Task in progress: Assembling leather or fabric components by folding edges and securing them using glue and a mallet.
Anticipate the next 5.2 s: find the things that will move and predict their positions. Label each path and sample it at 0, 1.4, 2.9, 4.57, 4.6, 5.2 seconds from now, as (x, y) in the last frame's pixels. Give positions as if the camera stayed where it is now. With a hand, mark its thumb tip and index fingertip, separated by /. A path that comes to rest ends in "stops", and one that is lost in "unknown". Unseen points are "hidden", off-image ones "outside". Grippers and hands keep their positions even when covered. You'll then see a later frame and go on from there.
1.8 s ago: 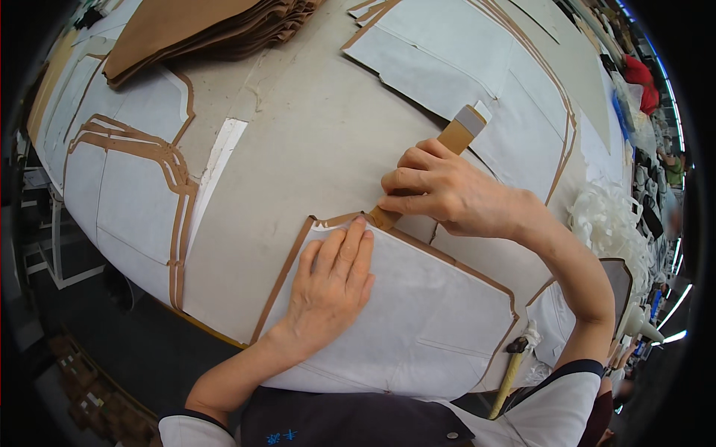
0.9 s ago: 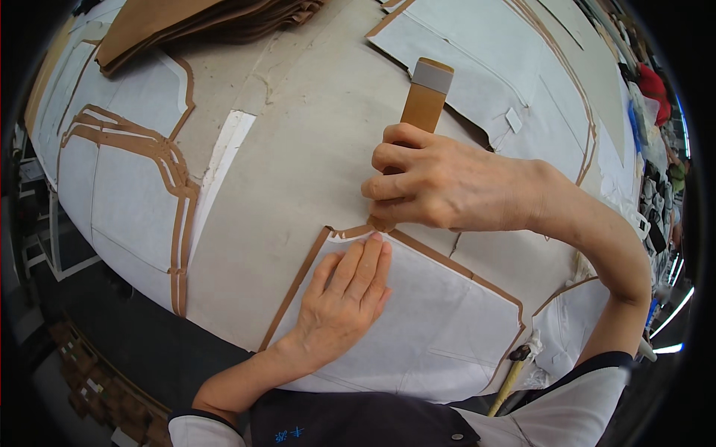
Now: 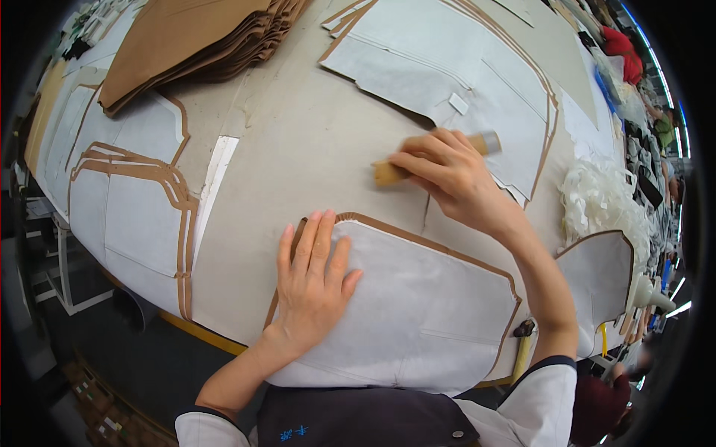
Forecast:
flat bamboo folding tool with grey taped end: (436, 158) (494, 198) stops
yellow-handled hammer with white-wrapped head: (522, 352) (500, 291) (499, 298) (525, 323) (525, 324) (500, 302)
brown leather panel with white lining: (397, 307) (419, 320) (416, 323) (420, 322) (419, 321) (412, 328)
left hand: (353, 272)/(344, 238) (414, 269)/(439, 248) (415, 274)/(437, 252) (469, 301)/(493, 281) (468, 301)/(493, 282) (367, 283)/(378, 257)
right hand: (416, 189)/(396, 172) (479, 281)/(498, 255) (472, 269)/(485, 238) (506, 285)/(524, 264) (507, 287)/(526, 268) (464, 267)/(481, 235)

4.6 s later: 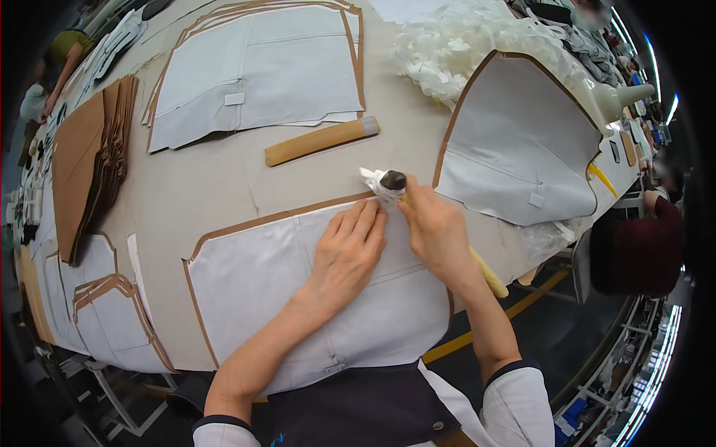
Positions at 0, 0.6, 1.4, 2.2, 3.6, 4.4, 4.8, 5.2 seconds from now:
yellow-handled hammer with white-wrapped head: (443, 230) (367, 223) (275, 220) (273, 231) (507, 260) (508, 262) (510, 266) (508, 258)
brown leather panel with white lining: (320, 291) (300, 301) (288, 309) (289, 318) (280, 309) (280, 309) (294, 302) (296, 304)
left hand: (375, 244)/(381, 211) (262, 281)/(249, 257) (245, 277)/(224, 254) (235, 284)/(219, 266) (190, 303)/(173, 289) (191, 282)/(175, 266) (276, 234)/(267, 209) (274, 252)/(269, 244)
right hand: (400, 206)/(404, 174) (313, 220)/(297, 184) (222, 236)/(204, 211) (228, 251)/(202, 229) (497, 231)/(509, 217) (482, 229)/(494, 209) (496, 232)/(509, 215) (346, 224)/(331, 201)

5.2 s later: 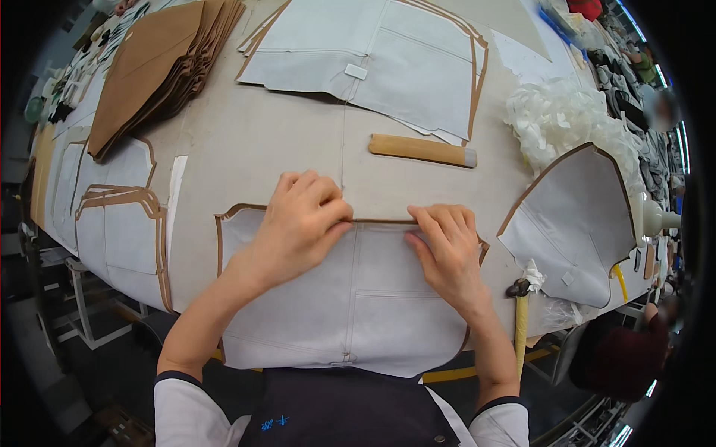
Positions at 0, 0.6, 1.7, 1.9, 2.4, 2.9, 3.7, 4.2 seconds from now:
brown leather panel with white lining: (350, 293) (342, 311) (348, 282) (348, 279) (348, 276) (350, 275) (348, 276) (349, 281)
left hand: (342, 233)/(342, 223) (292, 281)/(299, 289) (333, 219)/(346, 203) (334, 219)/(348, 201) (332, 222)/(347, 200) (329, 224)/(344, 199) (343, 196)/(340, 191) (343, 194)/(338, 192)
right hand: (421, 234)/(420, 209) (399, 328)/(393, 315) (391, 224)/(375, 201) (389, 225)/(373, 200) (381, 232)/(373, 202) (380, 228)/(372, 200) (364, 227)/(358, 204) (363, 229)/(358, 205)

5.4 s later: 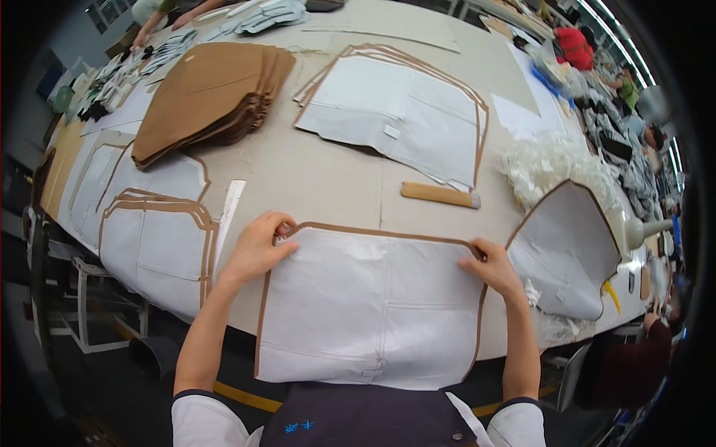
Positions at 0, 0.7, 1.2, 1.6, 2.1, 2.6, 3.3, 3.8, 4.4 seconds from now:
brown leather panel with white lining: (377, 304) outside (195, 94) (204, 88) stops
brown leather panel with white lining: (395, 112) (395, 112) (395, 112) (395, 112) (395, 115) (420, 86) (383, 299) stops
left hand: (295, 246)/(291, 226) (87, 48)/(92, 37) (140, 161)/(139, 140) (130, 186)/(129, 170) (333, 158)/(335, 154) (393, 46)/(390, 50) (216, 309)/(232, 280) (307, 199)/(300, 197) (384, 226)/(389, 219)
right hand: (461, 262)/(470, 255) outside (258, 104)/(239, 96) (388, 153)/(383, 135) (396, 171)/(403, 153) (472, 128)/(467, 107) (426, 393)/(424, 371) (407, 223)/(406, 207) (410, 225)/(409, 222)

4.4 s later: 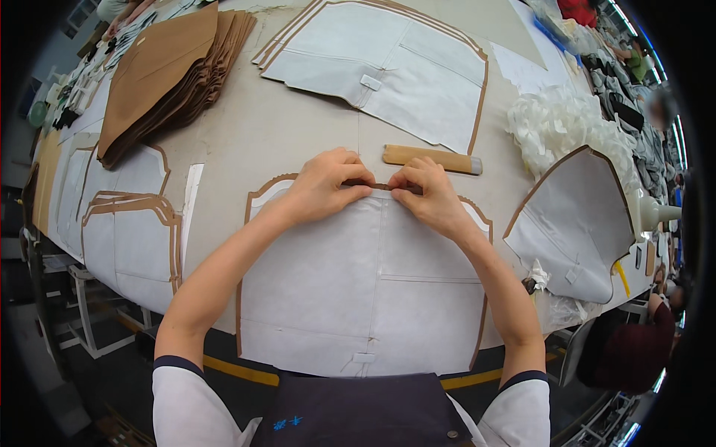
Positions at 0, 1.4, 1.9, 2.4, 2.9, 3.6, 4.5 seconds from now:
brown leather panel with white lining: (369, 277) (384, 207) (389, 210) (406, 221) (415, 239) (440, 250) (473, 260)
left hand: (365, 196)/(370, 186) (348, 209)/(375, 196) (351, 211)/(375, 198) (362, 211)/(376, 199) (360, 213)/(385, 192) (364, 220)/(387, 196) (462, 215)/(465, 209)
right hand: (396, 192)/(395, 189) (401, 219)/(389, 199) (399, 223)/(391, 203) (405, 205)/(398, 187) (402, 213)/(391, 195) (455, 221)/(452, 205) (478, 233)/(482, 222)

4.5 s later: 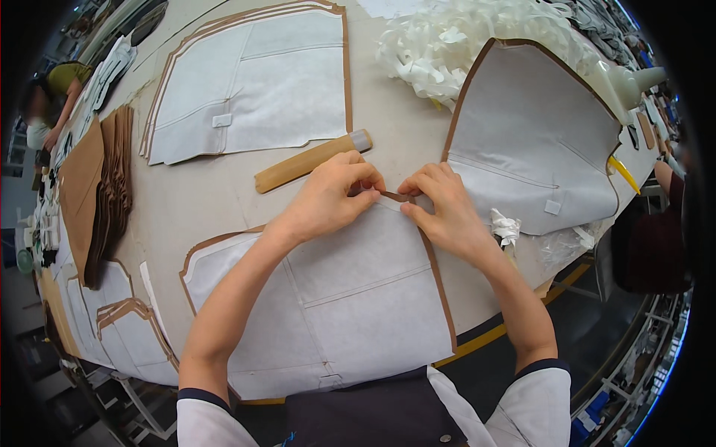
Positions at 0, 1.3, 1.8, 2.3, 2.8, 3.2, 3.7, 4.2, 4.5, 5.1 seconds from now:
brown leather panel with white lining: (313, 299) (315, 301) (314, 298) (302, 301) (292, 307) (287, 318) (279, 321) (268, 319) (269, 318) (271, 313)
left hand: (374, 200)/(376, 191) (372, 204)/(386, 202) (357, 212)/(359, 189) (230, 251)/(214, 224) (201, 267)/(186, 240) (206, 293)/(190, 280) (217, 294)/(197, 276) (210, 295)/(194, 275) (206, 298)/(191, 272) (205, 300)/(194, 273)
right hand: (406, 209)/(404, 195) (412, 221)/(403, 214) (408, 216)/(389, 191) (375, 213)/(356, 191) (223, 244)/(221, 236) (203, 260)/(204, 255) (210, 261)/(205, 261) (210, 265)/(203, 269) (220, 271)/(208, 273) (220, 258)/(203, 262)

